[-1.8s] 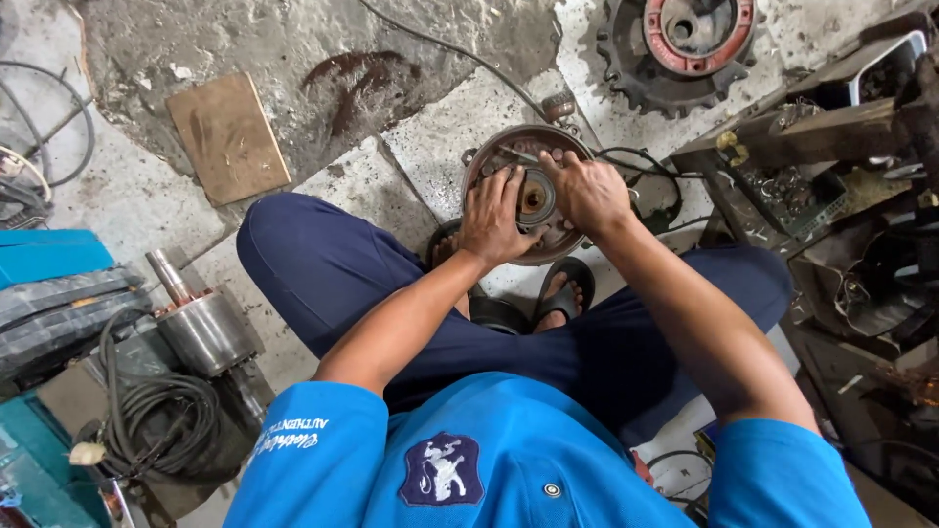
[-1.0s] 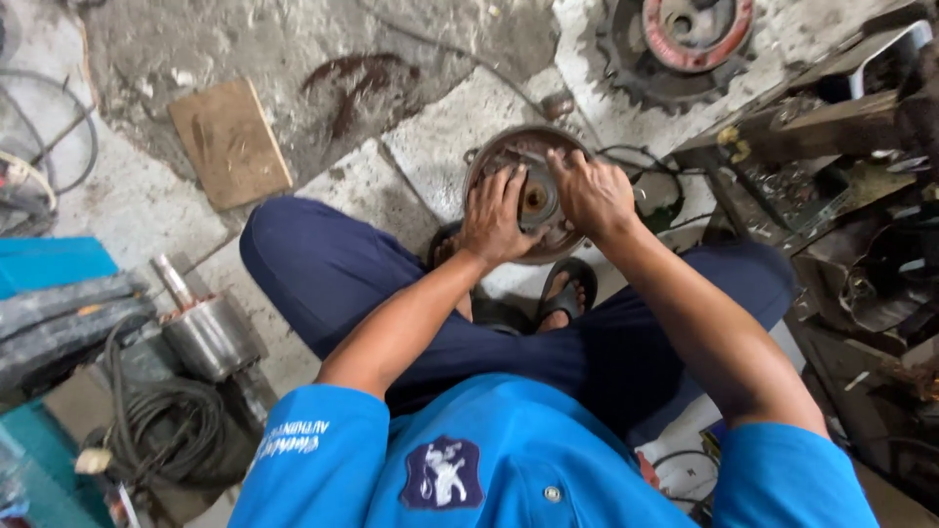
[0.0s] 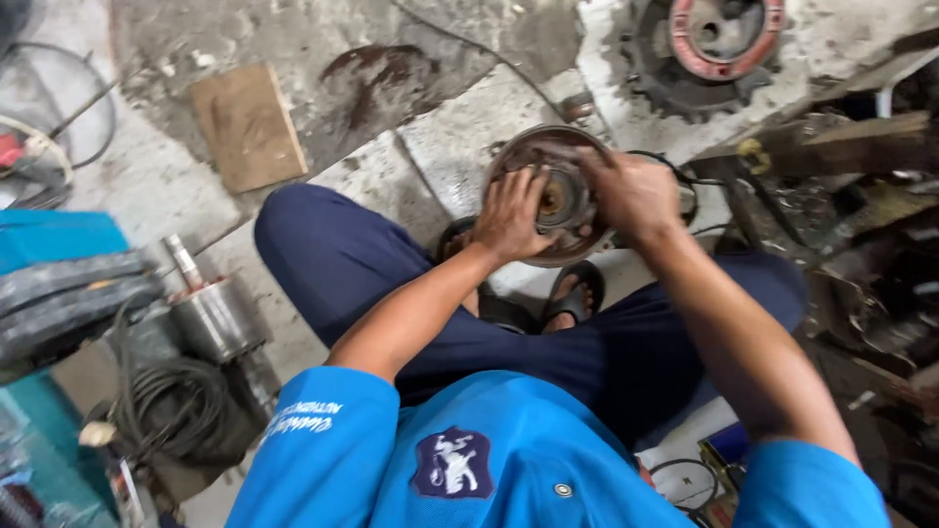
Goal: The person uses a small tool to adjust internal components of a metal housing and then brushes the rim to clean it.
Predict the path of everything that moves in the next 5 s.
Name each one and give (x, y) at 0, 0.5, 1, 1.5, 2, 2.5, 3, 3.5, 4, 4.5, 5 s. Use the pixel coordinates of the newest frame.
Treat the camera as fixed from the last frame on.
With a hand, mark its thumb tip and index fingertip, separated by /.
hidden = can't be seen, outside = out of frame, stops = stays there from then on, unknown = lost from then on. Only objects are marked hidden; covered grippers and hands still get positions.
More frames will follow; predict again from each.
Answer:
round reddish-brown metal housing: (550, 195) (545, 196) (546, 192) (546, 188) (548, 183) (545, 184) (548, 180) (550, 186) (545, 185) (546, 173) (539, 172)
small metal scraper tool: (569, 158) (562, 163) (605, 187) (641, 177) (560, 200) (577, 180) (561, 184) (563, 195) (556, 211) (581, 195) (557, 183)
left hand: (553, 234)/(546, 169) (548, 233)/(539, 169) (550, 225)/(534, 194) (551, 196)/(528, 171) (516, 121)/(513, 127) (517, 124)/(511, 131) (522, 119)/(512, 133) (539, 117)/(526, 124) (541, 113)/(528, 121) (503, 155)/(499, 123) (501, 116)/(499, 113)
right hand: (595, 185)/(585, 165) (585, 184)/(581, 165) (635, 202)/(625, 205) (626, 196)/(642, 166) (571, 228)/(569, 200) (579, 190)/(570, 171) (575, 187)/(579, 174) (563, 194)/(593, 226) (578, 220)/(568, 208) (608, 230)/(597, 197) (568, 201)/(553, 168)

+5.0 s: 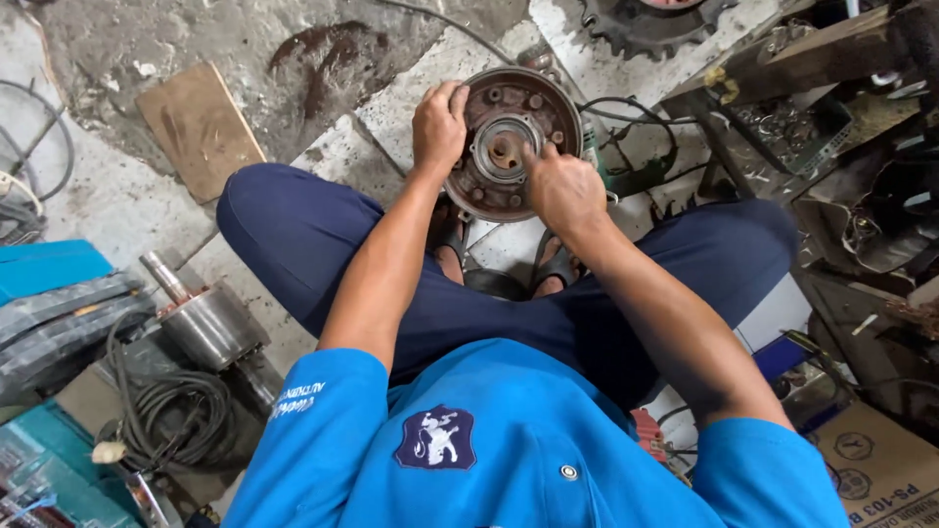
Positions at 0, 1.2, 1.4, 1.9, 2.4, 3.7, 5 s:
small metal scraper tool: (528, 153) (512, 165) (509, 155) (517, 164) (545, 136) (520, 139) (511, 150)
left hand: (464, 90)/(463, 88) (472, 87)/(469, 90) (472, 87)/(470, 89) (470, 87)/(467, 88) (469, 79)/(440, 63) (474, 98)/(467, 94) (471, 92)/(458, 83)
right hand: (541, 169)/(523, 137) (528, 168)/(537, 168) (530, 154)/(535, 150) (509, 151)/(559, 195) (563, 159)/(563, 143) (518, 133)/(552, 172) (534, 183)/(495, 142)

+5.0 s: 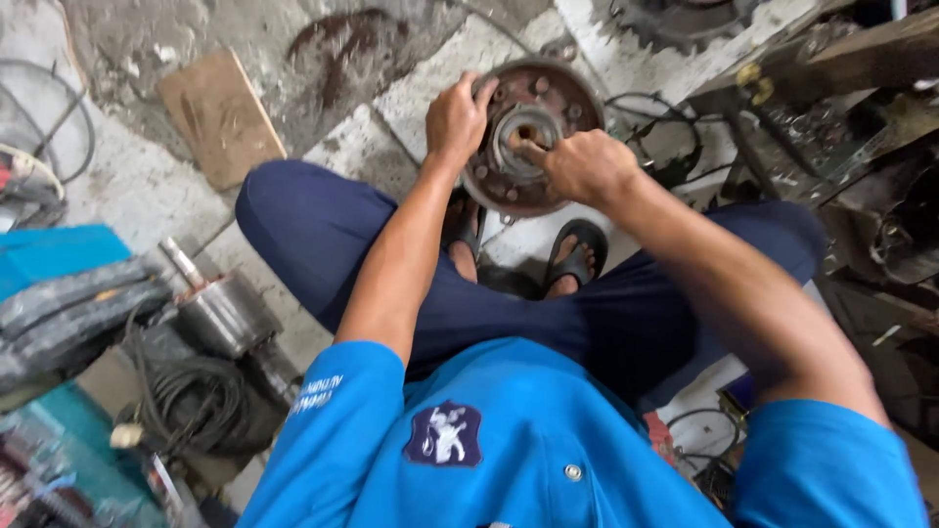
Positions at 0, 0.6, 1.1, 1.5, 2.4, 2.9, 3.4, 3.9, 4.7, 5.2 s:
round reddish-brown metal housing: (528, 138) (526, 143) (525, 133) (526, 138) (538, 140) (536, 138) (530, 144) (534, 140) (547, 136) (494, 113)
small metal scraper tool: (531, 147) (524, 153) (533, 162) (529, 139) (543, 146) (540, 159) (557, 132) (542, 158) (645, 162) (621, 149)
left hand: (492, 87)/(478, 77) (497, 86)/(481, 82) (476, 82)/(473, 83) (475, 83)/(472, 94) (502, 90)/(483, 75) (498, 84)/(485, 72) (505, 84)/(494, 59) (482, 96)/(481, 95) (506, 97)/(494, 89) (461, 65)/(458, 33)
right hand: (553, 181)/(515, 138) (551, 165)/(521, 141) (548, 163)/(554, 167) (530, 145)/(568, 174) (556, 150)/(562, 150) (537, 155)/(581, 193) (582, 120)/(602, 138) (556, 174)/(551, 160) (628, 170)/(623, 170) (603, 162)/(601, 157)

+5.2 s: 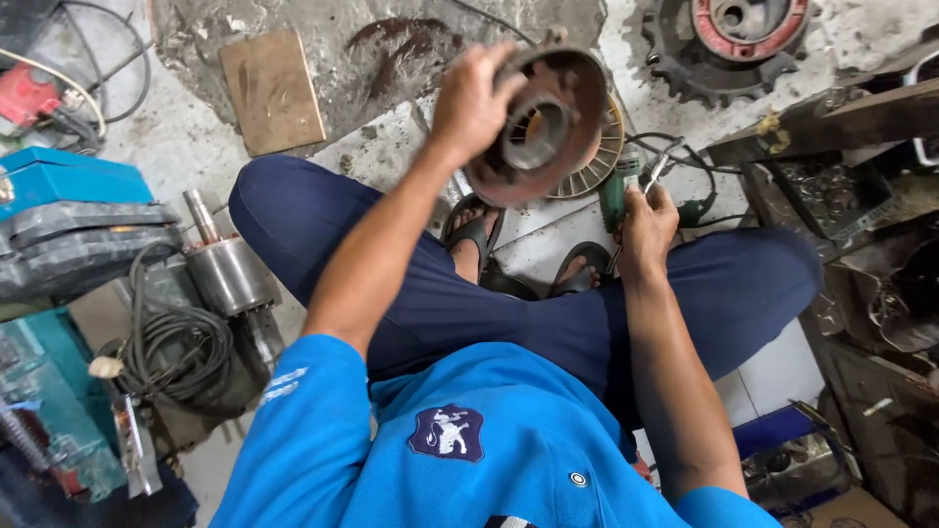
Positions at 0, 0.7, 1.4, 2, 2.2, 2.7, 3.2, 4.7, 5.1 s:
round reddish-brown metal housing: (537, 126) (488, 115) (450, 107) (476, 94) (529, 111) (534, 120) (529, 108) stops
small metal scraper tool: (653, 179) (601, 178) (594, 185) (602, 166) (611, 174) (573, 167) (545, 193) (532, 157) (503, 155)
left hand: (514, 77)/(516, 47) (434, 83)/(461, 58) (439, 140)/(439, 78) (454, 91)/(447, 45) (499, 110)/(503, 63) (515, 88)/(512, 73) (504, 54)/(506, 70) (480, 55)/(484, 53) (478, 60)/(482, 54)
right hand: (634, 189)/(632, 184) (587, 196)/(593, 184) (581, 207)/(593, 193) (604, 198)/(605, 172) (609, 201)/(617, 171) (594, 195)/(579, 168) (569, 215)/(564, 211) (568, 197)/(544, 152) (535, 199)/(518, 155)

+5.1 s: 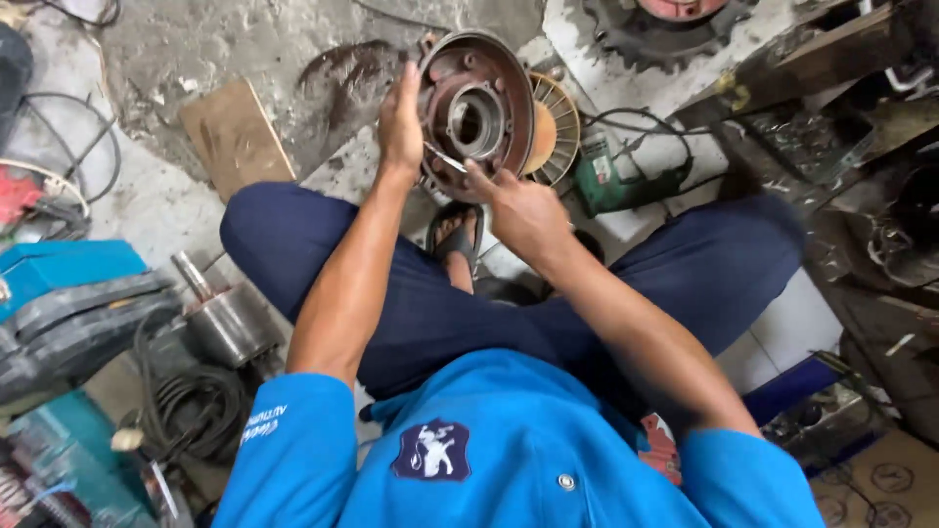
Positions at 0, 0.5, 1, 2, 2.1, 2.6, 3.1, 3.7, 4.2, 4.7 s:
small metal scraper tool: (455, 164) (473, 179) (466, 189) (511, 178) (503, 179) (506, 175) (510, 172) (529, 160) (522, 172) (519, 169)
left hand: (409, 77)/(419, 67) (429, 80)/(445, 74) (415, 77)/(426, 65) (428, 80)/(441, 69) (426, 83)/(443, 79) (427, 80)/(443, 70) (428, 81)/(445, 87) (434, 84)/(443, 71) (438, 75)/(441, 65) (417, 75)/(433, 66)
right hand: (496, 202)/(470, 162) (517, 204)/(489, 174) (509, 221)/(491, 184) (536, 182)/(546, 176) (530, 187)/(538, 183) (539, 183)/(553, 180) (547, 198)/(532, 166) (560, 179)/(568, 189) (548, 179)/(559, 177) (541, 179)/(547, 173)

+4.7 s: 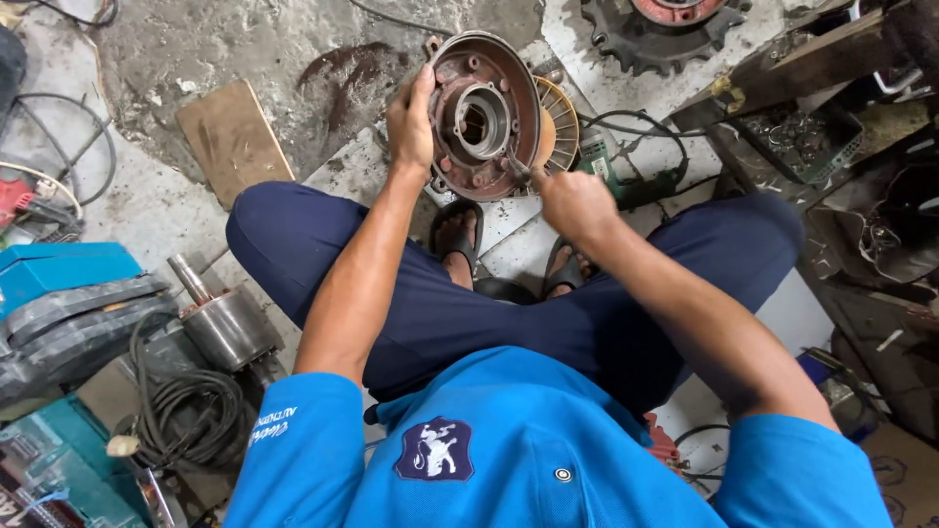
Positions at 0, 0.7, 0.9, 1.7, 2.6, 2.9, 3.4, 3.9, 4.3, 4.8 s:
small metal scraper tool: (522, 170) (525, 154) (528, 134) (522, 155) (532, 143) (526, 147) (528, 148) (529, 151) (520, 167) (533, 157)
left hand: (425, 75)/(440, 67) (413, 73)/(417, 72) (406, 73)/(416, 75) (398, 74)/(420, 71) (403, 78)/(410, 76) (407, 74)/(419, 69) (410, 74)/(417, 72) (413, 76)/(429, 71) (427, 72)/(452, 83) (451, 71)/(462, 81)
right hand: (544, 181)/(550, 175) (551, 166)/(542, 170) (550, 145)/(542, 133) (536, 166)/(530, 158) (554, 154)/(544, 144) (548, 156)/(541, 151) (554, 150)/(546, 150) (548, 157)/(543, 153) (532, 179)/(533, 166) (556, 186)/(547, 162)

